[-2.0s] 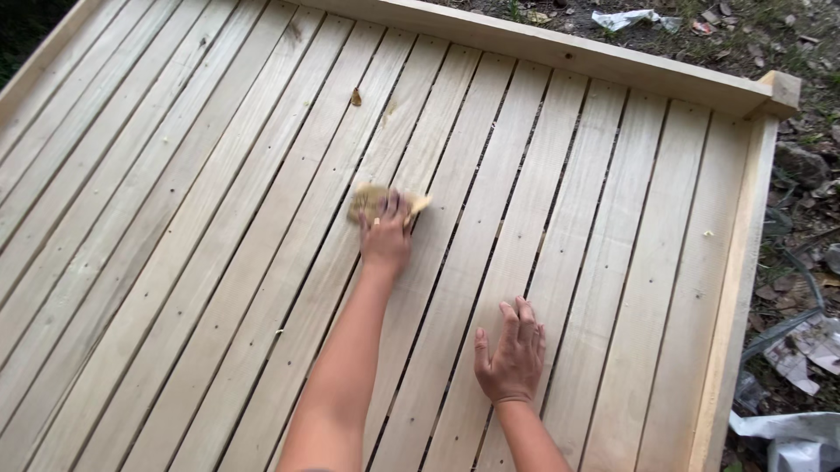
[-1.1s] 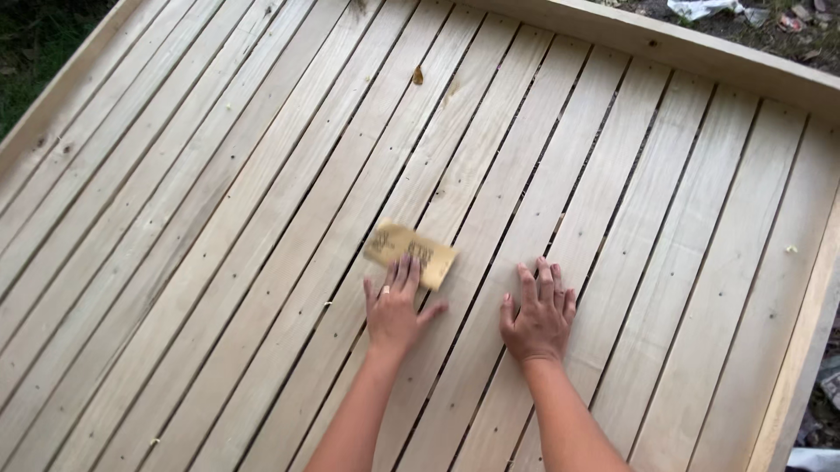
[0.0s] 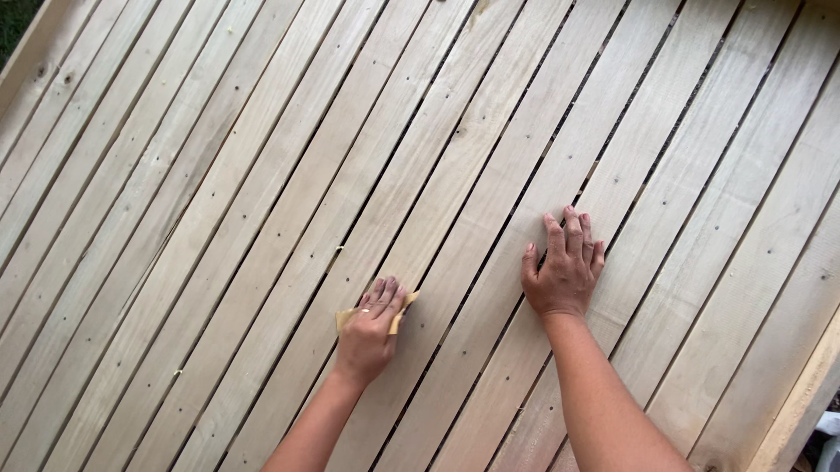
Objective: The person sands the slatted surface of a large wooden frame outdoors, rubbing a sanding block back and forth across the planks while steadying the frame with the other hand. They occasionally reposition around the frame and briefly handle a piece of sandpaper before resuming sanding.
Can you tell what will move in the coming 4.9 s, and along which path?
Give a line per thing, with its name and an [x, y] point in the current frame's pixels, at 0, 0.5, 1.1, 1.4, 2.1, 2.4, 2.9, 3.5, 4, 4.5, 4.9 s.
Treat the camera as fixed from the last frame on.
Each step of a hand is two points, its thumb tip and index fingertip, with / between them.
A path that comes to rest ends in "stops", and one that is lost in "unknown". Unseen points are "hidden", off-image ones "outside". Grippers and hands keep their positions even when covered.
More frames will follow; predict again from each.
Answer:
folded sandpaper sheet with yellow backing and black grit: [375, 312] [394, 278] [439, 158] [393, 274] [459, 104] [405, 288] [495, 95] [467, 158] [407, 247] [468, 88] [375, 287]
left hand: [399, 314]/[401, 287] [414, 293]/[406, 260] [456, 182]/[460, 142] [406, 306]/[398, 276] [470, 121]/[478, 93] [416, 310]/[423, 275] [517, 118]/[517, 84] [479, 185]/[489, 150] [418, 276]/[425, 237] [496, 103]/[493, 71] [402, 305]/[396, 271]

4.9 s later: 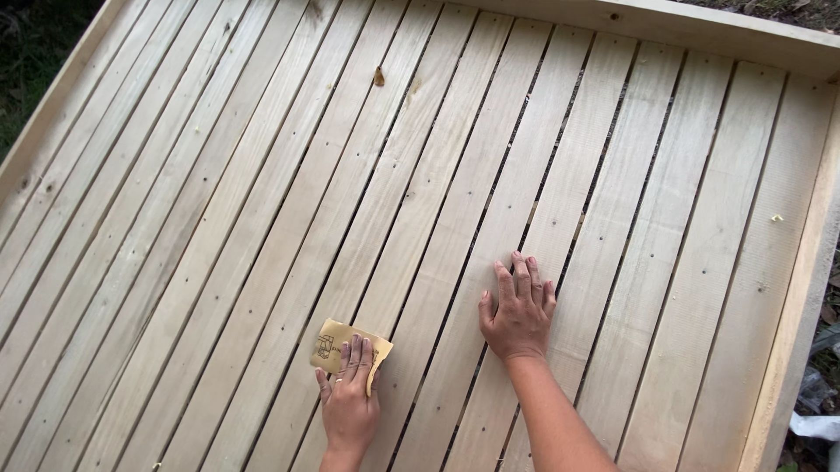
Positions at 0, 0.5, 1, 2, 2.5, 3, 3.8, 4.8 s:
folded sandpaper sheet with yellow backing and black grit: [349, 353] [415, 162] [364, 325] [436, 188] [409, 313] [444, 118] [401, 203] [650, 275]
left hand: [378, 367]/[369, 335] [443, 171]/[437, 144] [387, 341]/[381, 307] [463, 203]/[454, 174] [434, 341]/[424, 297] [475, 126]/[468, 98] [431, 211]/[422, 180] [600, 246]/[590, 214]
right hand: [488, 297]/[500, 264] [487, 300]/[498, 266] [488, 299]/[499, 267] [489, 301]/[501, 267] [486, 300]/[497, 265] [486, 305]/[498, 269] [512, 295]/[524, 258] [640, 277]/[626, 275]

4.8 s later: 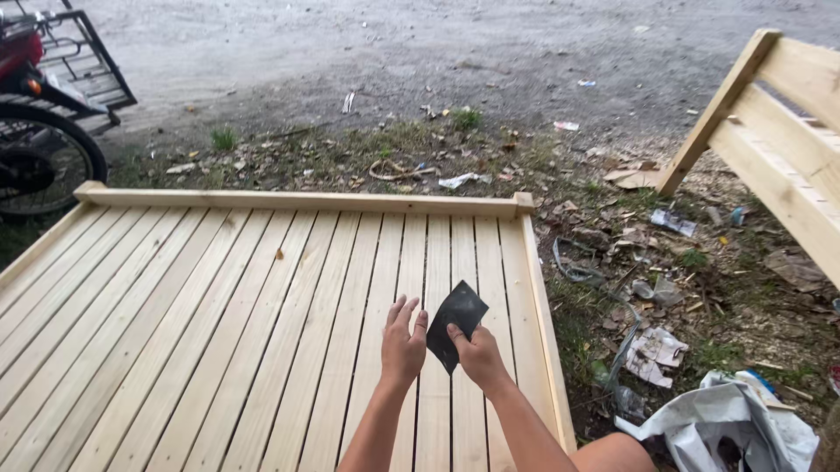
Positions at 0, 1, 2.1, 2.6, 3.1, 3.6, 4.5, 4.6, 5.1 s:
folded sandpaper sheet with yellow backing and black grit: [457, 324] [473, 313] [465, 325] [446, 330] [449, 327] [474, 309] [447, 305] [429, 292] [373, 325]
left hand: [422, 311]/[416, 299] [424, 304]/[421, 294] [420, 311]/[418, 301] [405, 313]/[402, 304] [397, 311]/[382, 296] [418, 309]/[404, 293] [348, 338]/[324, 328] [327, 343]/[300, 335] [318, 370]/[286, 357]
right hand: [451, 325]/[448, 330] [474, 309]/[466, 314] [462, 320]/[459, 330] [443, 325]/[439, 330] [448, 318]/[446, 316] [469, 307]/[462, 306] [447, 309]/[444, 310] [434, 309]/[430, 291] [378, 337]/[358, 320]

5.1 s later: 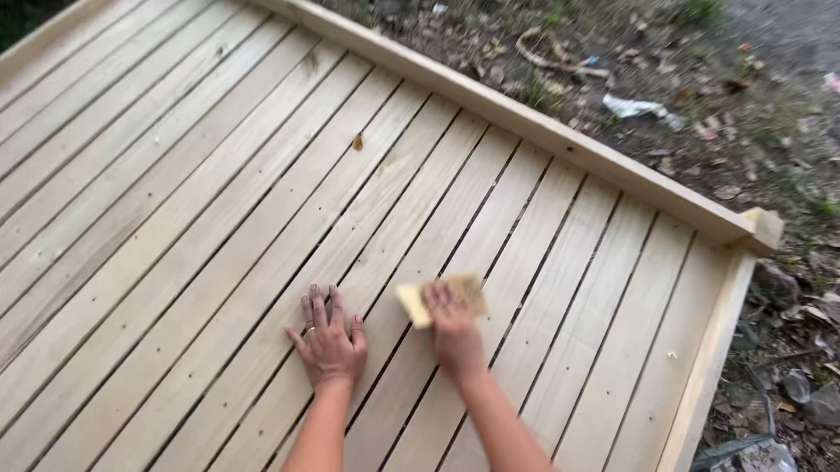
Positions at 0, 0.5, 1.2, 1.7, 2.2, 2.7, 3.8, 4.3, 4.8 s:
folded sandpaper sheet with yellow backing and black grit: [441, 299] [395, 301] [448, 184] [474, 176] [479, 144] [472, 143] [404, 271] [471, 141] [458, 145]
left hand: [356, 317]/[328, 284] [354, 336]/[328, 302] [359, 341]/[327, 309] [363, 345]/[332, 314] [361, 341]/[332, 312] [358, 338]/[329, 309] [356, 340]/[329, 310] [353, 341]/[327, 310] [352, 323]/[310, 314]
right hand: [441, 317]/[426, 284] [409, 321]/[379, 299] [456, 205]/[430, 183] [480, 192]/[457, 177] [483, 164]/[460, 155] [467, 177]/[444, 166] [427, 285]/[402, 257] [481, 164]/[466, 139] [461, 171]/[449, 140]

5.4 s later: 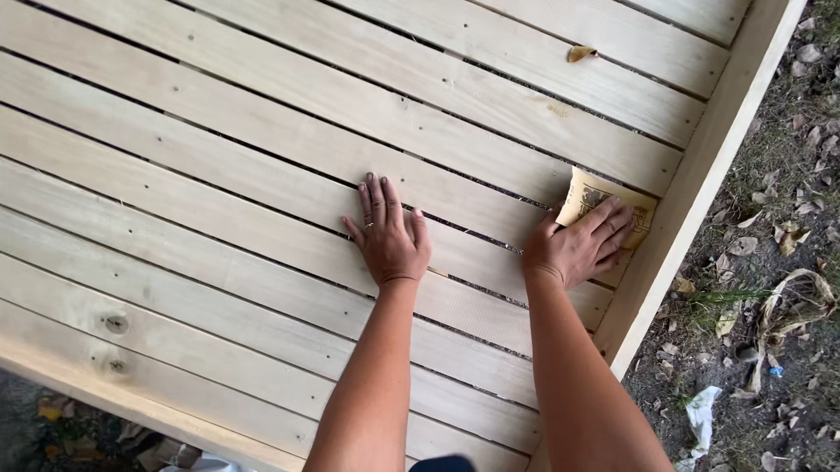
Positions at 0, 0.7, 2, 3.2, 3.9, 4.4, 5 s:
folded sandpaper sheet with yellow backing and black grit: [605, 212] [604, 207] [452, 56] [497, 66] [549, 81] [533, 77] [565, 129]
left hand: [412, 210]/[378, 178] [403, 205]/[369, 177] [447, 190]/[401, 163] [435, 188]/[390, 167] [490, 179]/[441, 183] stops
right hand: [557, 213]/[619, 198] [563, 205]/[620, 199] [469, 102]/[437, 60] [512, 101]/[474, 79] [572, 102]/[518, 92] [550, 99]/[507, 93] [598, 103]/[570, 150]

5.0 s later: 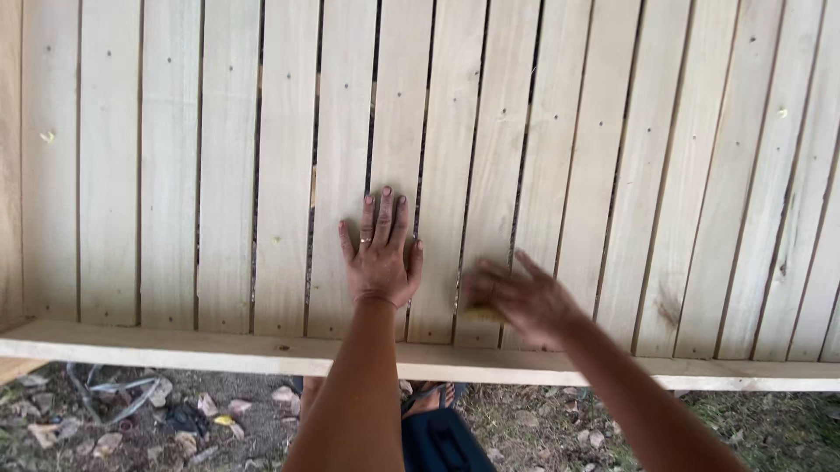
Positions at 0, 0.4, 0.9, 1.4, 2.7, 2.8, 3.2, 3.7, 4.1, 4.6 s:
folded sandpaper sheet with yellow backing and black grit: [483, 296] [475, 295] [476, 310] [506, 218] outside [497, 81] [512, 43] [493, 158] outside [498, 49]
left hand: [415, 242]/[400, 197] [419, 241]/[403, 194] [421, 241]/[404, 194] [421, 247]/[409, 202] [427, 67]/[413, 13] [428, 75]/[419, 23] [433, 94]/[422, 51] [431, 103]/[420, 62] stops
right hand: [511, 315]/[467, 307] [488, 314]/[449, 307] [487, 328]/[459, 329] [528, 255]/[480, 226] [481, 6]/outside [479, 123]/[471, 86] [485, 92]/[481, 47] [475, 189]/[470, 149] outside [472, 83]/[463, 49]

